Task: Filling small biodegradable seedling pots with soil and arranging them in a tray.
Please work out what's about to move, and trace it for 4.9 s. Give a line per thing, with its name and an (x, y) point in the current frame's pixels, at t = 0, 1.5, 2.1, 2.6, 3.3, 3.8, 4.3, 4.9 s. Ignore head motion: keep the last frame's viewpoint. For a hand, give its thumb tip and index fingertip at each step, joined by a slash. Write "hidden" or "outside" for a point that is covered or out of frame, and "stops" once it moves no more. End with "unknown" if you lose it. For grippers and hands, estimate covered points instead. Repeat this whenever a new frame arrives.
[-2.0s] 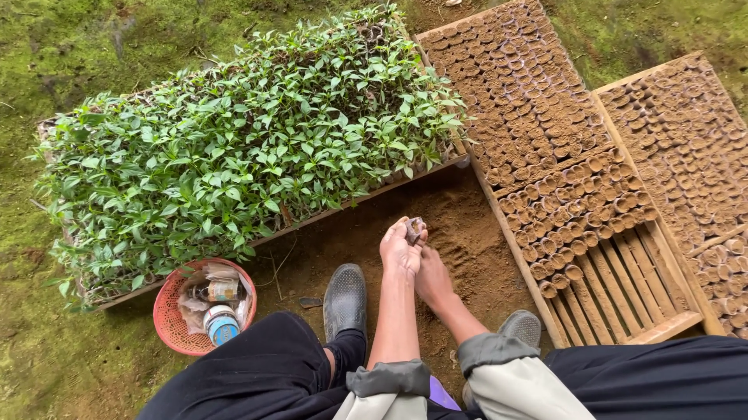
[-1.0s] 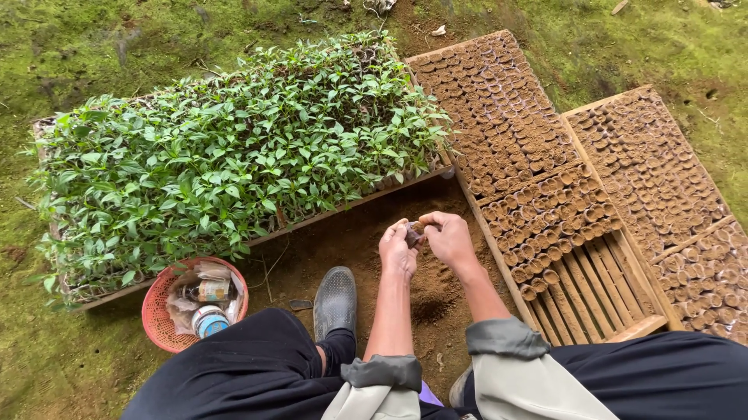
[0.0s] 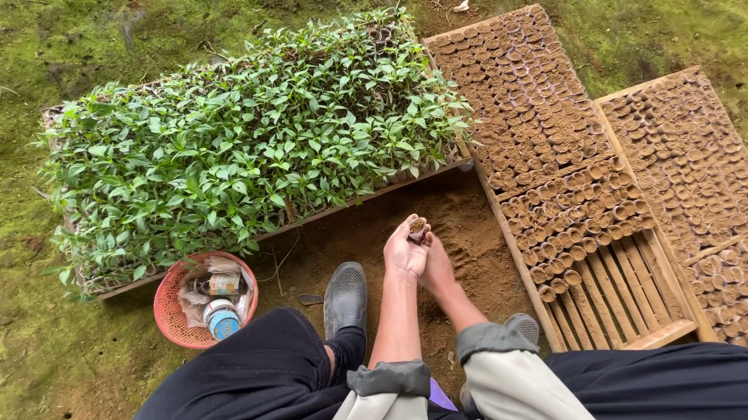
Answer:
small seedling pot: (417, 230) (433, 233) (419, 227) (415, 217) (429, 222) (440, 232) (442, 235) (420, 226)
left hand: (404, 223)/(412, 216) (419, 220)/(424, 214) (404, 221)/(410, 216) (401, 214)/(408, 208) (411, 211)/(417, 205) (423, 222)/(428, 214) (428, 227)/(436, 219) (405, 222)/(415, 214)
right hand: (409, 253)/(412, 243) (444, 234)/(438, 224) (446, 223)/(452, 216) (438, 224)/(437, 208) (450, 235)/(451, 228) (455, 234)/(449, 222) (455, 227)/(458, 219) (422, 275)/(426, 267)

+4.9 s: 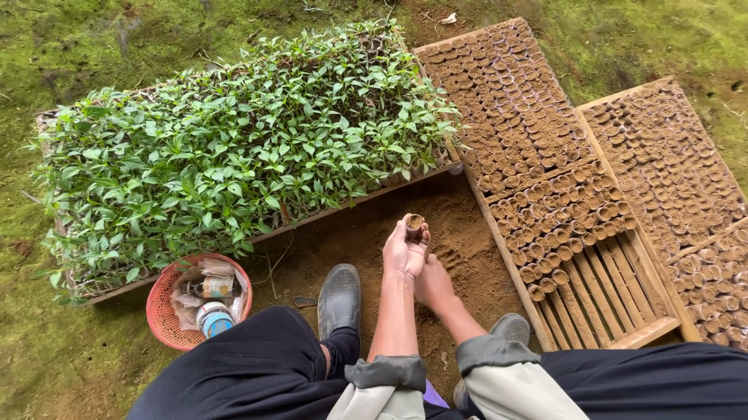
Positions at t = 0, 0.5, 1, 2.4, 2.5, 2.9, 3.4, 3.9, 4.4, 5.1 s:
small seedling pot: (414, 226) (417, 229) (422, 229) (562, 271) (578, 275) (580, 276) (569, 278) stops
small seedling pot: (456, 169) (456, 169) (456, 169) (456, 169) (456, 169) (456, 169) (456, 169) (456, 169) (457, 183) (451, 243)
left hand: (399, 222)/(409, 215) (401, 221)/(407, 213) (407, 220)/(410, 212) (542, 280)/(533, 269) (551, 286)/(543, 274) (563, 289)/(557, 277) (513, 261)/(512, 257) (432, 223)/(439, 226) (408, 227)/(413, 226) (447, 229)/(451, 229)
right hand: (417, 276)/(420, 267) (433, 235)/(432, 227) (432, 223)/(436, 214) (576, 268)/(576, 264) (591, 272)/(592, 268) (589, 273)/(589, 268) (584, 272)/(587, 267) (468, 191)/(471, 180) (465, 185)/(463, 185) (462, 249)/(464, 250)

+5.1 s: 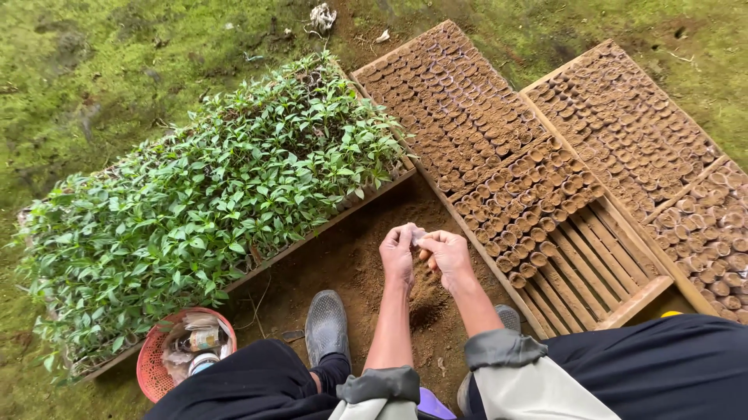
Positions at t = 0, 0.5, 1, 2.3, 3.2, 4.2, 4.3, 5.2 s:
small seedling pot: (417, 237) (408, 242) (383, 249) (390, 251) (392, 249) (393, 247) (389, 245) (388, 242)
left hand: (405, 225)/(410, 223) (395, 235)/(399, 239) (369, 245)/(374, 249) (376, 245)/(381, 249) (378, 246)/(382, 251) (382, 242)/(386, 234) (377, 238)/(380, 230) (371, 236)/(378, 228)
right hand: (420, 240)/(422, 241) (412, 257)/(409, 254) (411, 253)/(413, 247) (404, 249)/(401, 241) (403, 259)/(399, 248) (397, 238)/(393, 231) (403, 225)/(402, 217) (403, 283)/(401, 279)

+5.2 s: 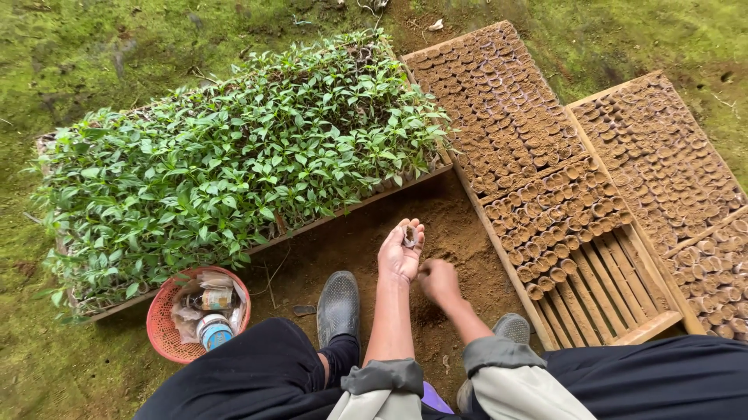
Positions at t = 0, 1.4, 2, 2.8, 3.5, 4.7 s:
small seedling pot: (410, 237) (423, 239) (423, 242) (393, 222) (409, 235) (416, 239)
left hand: (397, 228)/(405, 221) (406, 231)/(412, 226) (415, 236)/(418, 231) (380, 216)/(386, 208) (395, 229)/(400, 222) (404, 230)/(407, 224)
right hand: (417, 280)/(415, 275) (435, 241)/(430, 230) (428, 253)/(423, 251) (393, 241)/(391, 224) (425, 263)/(425, 259) (428, 243)/(418, 232)

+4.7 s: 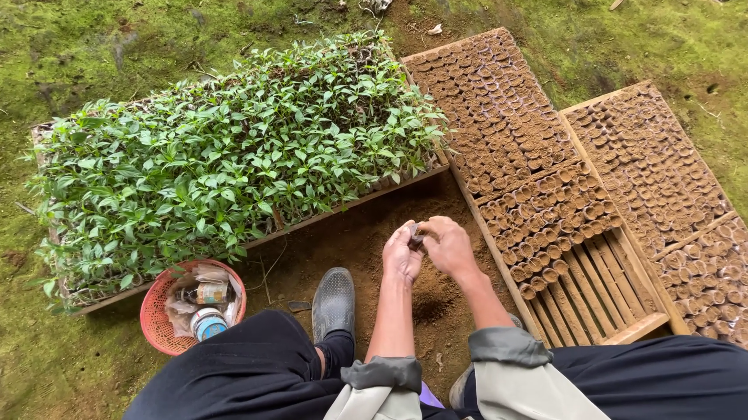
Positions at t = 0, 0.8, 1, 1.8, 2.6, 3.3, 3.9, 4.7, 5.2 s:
small seedling pot: (416, 236) (397, 231) (395, 229) (413, 225) (422, 224) (405, 229) (404, 229) (418, 226) (401, 230)
left hand: (404, 227)/(407, 221) (379, 212)/(389, 204) (380, 211)/(388, 202) (398, 217)/(404, 210) (408, 218)/(413, 210) (388, 222)/(396, 216) (388, 218)/(393, 213) (406, 217)/(409, 209) (383, 224)/(389, 219)
right hand: (429, 240)/(419, 229) (404, 208)/(413, 194) (397, 238)/(401, 220) (438, 227)/(436, 219) (434, 223)/(428, 215) (432, 228)/(425, 219) (418, 258)/(414, 252) (419, 222)/(424, 212) (422, 233)/(429, 231)

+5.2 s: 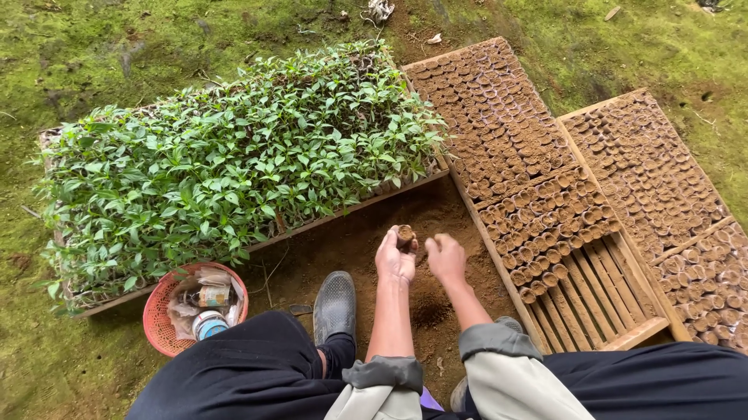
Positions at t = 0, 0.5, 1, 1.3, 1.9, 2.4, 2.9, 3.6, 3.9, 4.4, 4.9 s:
small seedling pot: (404, 237) (406, 239) (422, 241) (432, 246) (566, 272) (566, 276) (562, 266) stops
left hand: (388, 231)/(394, 226) (392, 229)/(396, 225) (412, 229)/(417, 224) (432, 235)/(435, 232) (512, 263)/(499, 256) (512, 255)/(505, 252) (490, 253)/(489, 253) (385, 235)/(385, 234) (314, 252)/(314, 249) (215, 285)/(215, 276) (245, 274)/(246, 267)
right hand: (426, 240)/(433, 238) (419, 255)/(419, 250) (425, 235)/(431, 229) (466, 250)/(471, 244) (598, 270)/(596, 265) (586, 267)/(588, 263) (581, 295)/(573, 301) (477, 289)/(485, 277) (429, 280)/(434, 268) (295, 301)/(302, 299) (280, 308)/(288, 303)

